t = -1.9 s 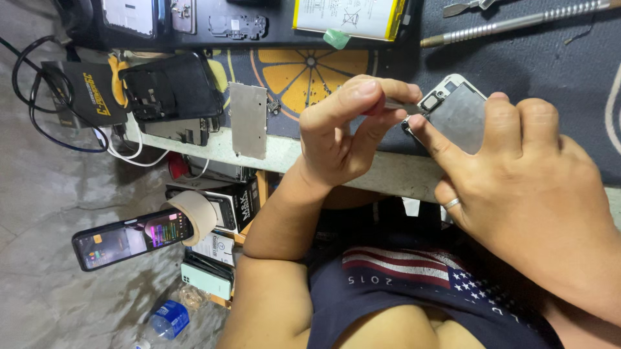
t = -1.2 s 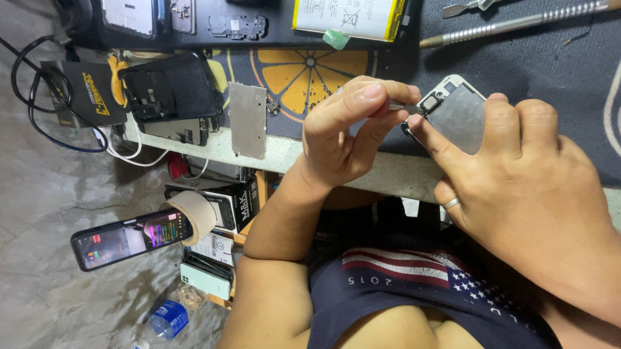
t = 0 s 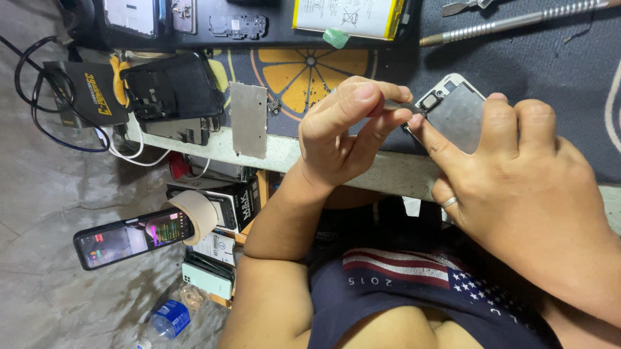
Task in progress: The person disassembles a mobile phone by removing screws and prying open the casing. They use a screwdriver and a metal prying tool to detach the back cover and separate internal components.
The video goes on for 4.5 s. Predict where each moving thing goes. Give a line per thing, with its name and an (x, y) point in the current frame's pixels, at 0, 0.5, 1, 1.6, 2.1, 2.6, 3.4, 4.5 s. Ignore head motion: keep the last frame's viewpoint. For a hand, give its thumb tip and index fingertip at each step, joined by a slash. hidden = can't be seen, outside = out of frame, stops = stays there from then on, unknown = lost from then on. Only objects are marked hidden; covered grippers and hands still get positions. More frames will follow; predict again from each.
white phone screen assembly: (463, 120) (461, 121) (462, 121) (464, 125) (465, 137) (463, 154) (466, 153) (460, 149)
red-capped screwdriver: (392, 105) (392, 100) (415, 97) hidden hidden hidden hidden (399, 105)
left hand: (401, 117)/(375, 85) (403, 107)/(378, 75) (419, 106)/(405, 69) (436, 111)/(441, 82) (445, 117)/(424, 100) (446, 121)/(431, 108) (431, 113)/(408, 101) (421, 100)/(388, 77)
right hand: (439, 182)/(421, 122) (440, 182)/(422, 122) (444, 174)/(415, 113) (448, 176)/(429, 126) (454, 162)/(456, 127) (481, 110)/(465, 110) (475, 106)/(444, 96) (468, 95)/(457, 99)

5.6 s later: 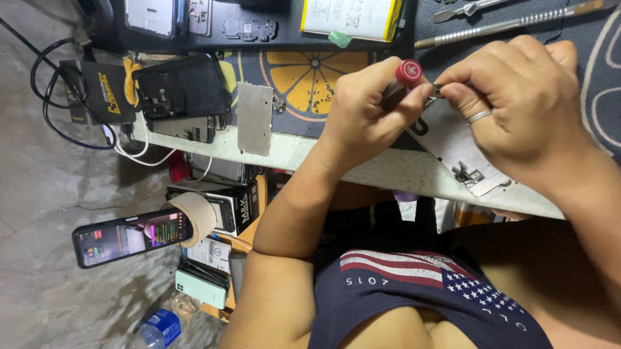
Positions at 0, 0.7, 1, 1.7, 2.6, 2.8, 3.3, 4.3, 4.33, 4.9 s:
white phone screen assembly: (454, 143) (467, 142) (467, 142) (467, 142) (467, 142) (467, 142) (459, 132) (454, 135) stops
red-capped screwdriver: (399, 87) (402, 92) (401, 92) (412, 104) (429, 72) (415, 74) (410, 120) (385, 146) (385, 146) (384, 140)
small earpiece speaker: (437, 90) (447, 83) (445, 85) (441, 99) (582, 11) (588, 23) stops
left hand: (427, 88)/(415, 89) (436, 100)/(430, 79) (436, 96)/(430, 80) (432, 111)/(419, 101) (445, 83)/(447, 22) (428, 74)/(427, 49) (418, 129)/(425, 89) (381, 139)/(391, 116) stops
right hand: (441, 91)/(454, 92) (452, 93)/(466, 72) (455, 96)/(461, 76) (457, 114)/(454, 90) (593, 35)/(596, 11) (556, 66)/(579, 26) (455, 182)/(460, 116) (451, 181)/(448, 120) stops

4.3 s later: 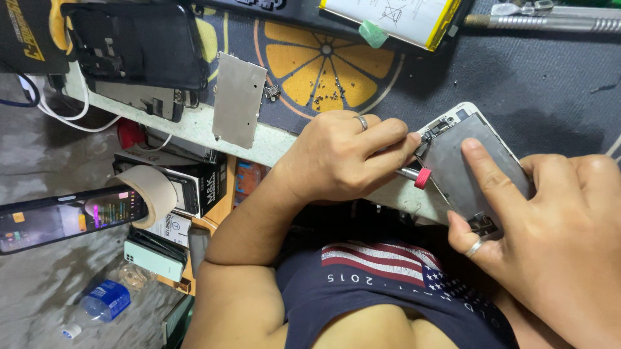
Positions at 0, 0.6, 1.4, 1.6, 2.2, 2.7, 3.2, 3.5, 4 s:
red-capped screwdriver: (400, 172) (398, 165) (398, 154) (396, 149) (401, 150) (397, 145) (397, 141) (393, 142) (476, 80)
left hand: (396, 160)/(413, 140) (397, 161)/(412, 139) (398, 160)/(410, 126) (402, 155)/(411, 124) (400, 158)/(409, 137) (397, 149)/(411, 126) (399, 147)/(411, 123) (409, 159)/(425, 130) (477, 135)/(560, 76)
right hand: (458, 216)/(473, 153) (460, 218)/(476, 152) (459, 215)/(472, 149) (458, 216)/(474, 149) (461, 216)/(472, 151) (458, 217)/(470, 150) (457, 215)/(468, 147) (463, 219)/(475, 149) (466, 227)/(492, 194)

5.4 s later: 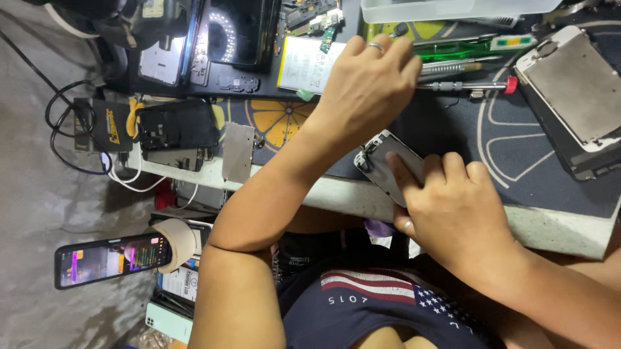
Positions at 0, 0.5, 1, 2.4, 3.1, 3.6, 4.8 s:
metal prying tool: (432, 71) (308, 123) (308, 141) (329, 200) (329, 199) (324, 186) (332, 207)
left hand: (403, 74)/(400, 74) (290, 135)/(290, 126) (334, 142)/(329, 133) (353, 168)/(349, 161) (355, 171)/(352, 162) (353, 166)/(346, 156) (351, 176)/(352, 168)
right hand: (402, 217)/(393, 159) (400, 208)/(392, 157) (393, 215)/(392, 162) (388, 214)/(392, 164) (390, 218)/(395, 165) (395, 220)/(395, 163) (402, 221)/(397, 158)

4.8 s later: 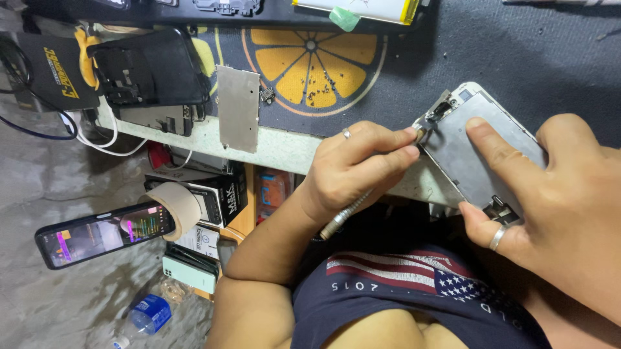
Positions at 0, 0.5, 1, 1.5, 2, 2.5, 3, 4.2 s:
metal prying tool: (369, 189) (365, 172) (386, 193) (362, 152) (401, 193) (389, 192) (375, 168) (390, 202)
left hand: (407, 157)/(414, 149) (409, 150)/(413, 140) (410, 172)/(416, 156) (413, 141)/(411, 129) (423, 160)/(428, 155) (421, 160)/(426, 150) (422, 143)/(420, 136) (416, 173)/(422, 159)

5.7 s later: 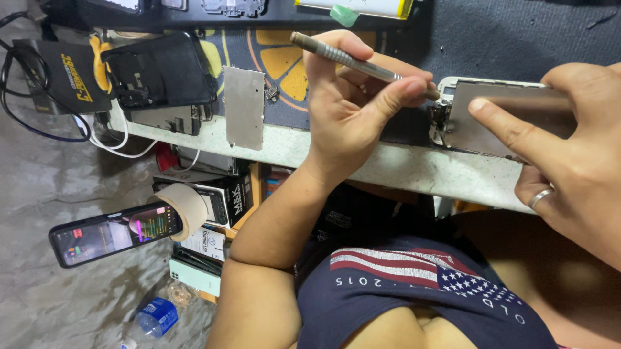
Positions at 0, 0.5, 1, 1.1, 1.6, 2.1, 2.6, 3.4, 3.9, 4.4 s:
white phone screen assembly: (509, 118) (508, 122) (505, 127) (506, 127) (505, 128) (504, 125) (483, 133) (470, 131) stops
metal prying tool: (367, 67) (376, 56) (378, 56) (378, 56) (380, 55) (372, 56) (344, 130) (369, 173) (369, 176) (363, 180)
black front camera flex cable: (439, 118) (439, 118) (439, 118) (439, 118) (439, 118) (439, 118) (439, 118) (450, 121) (455, 117) (484, 107)
left hand: (407, 83)/(364, 56) (412, 70)/(370, 41) (417, 72)/(373, 39) (418, 72)/(374, 41) (418, 75)/(376, 41) (408, 70)/(366, 44) (379, 129)/(359, 116) (381, 172)/(379, 164) (384, 165)/(381, 164) (386, 170)/(373, 171)
right hand: (552, 153)/(487, 99) (542, 158)/(482, 103) (525, 169)/(480, 109) (526, 174)/(482, 110) (530, 170)/(479, 109) (529, 170)/(482, 107) (457, 165)/(461, 94) (458, 133)/(476, 127) (474, 113)/(489, 104) (504, 101)/(504, 96)

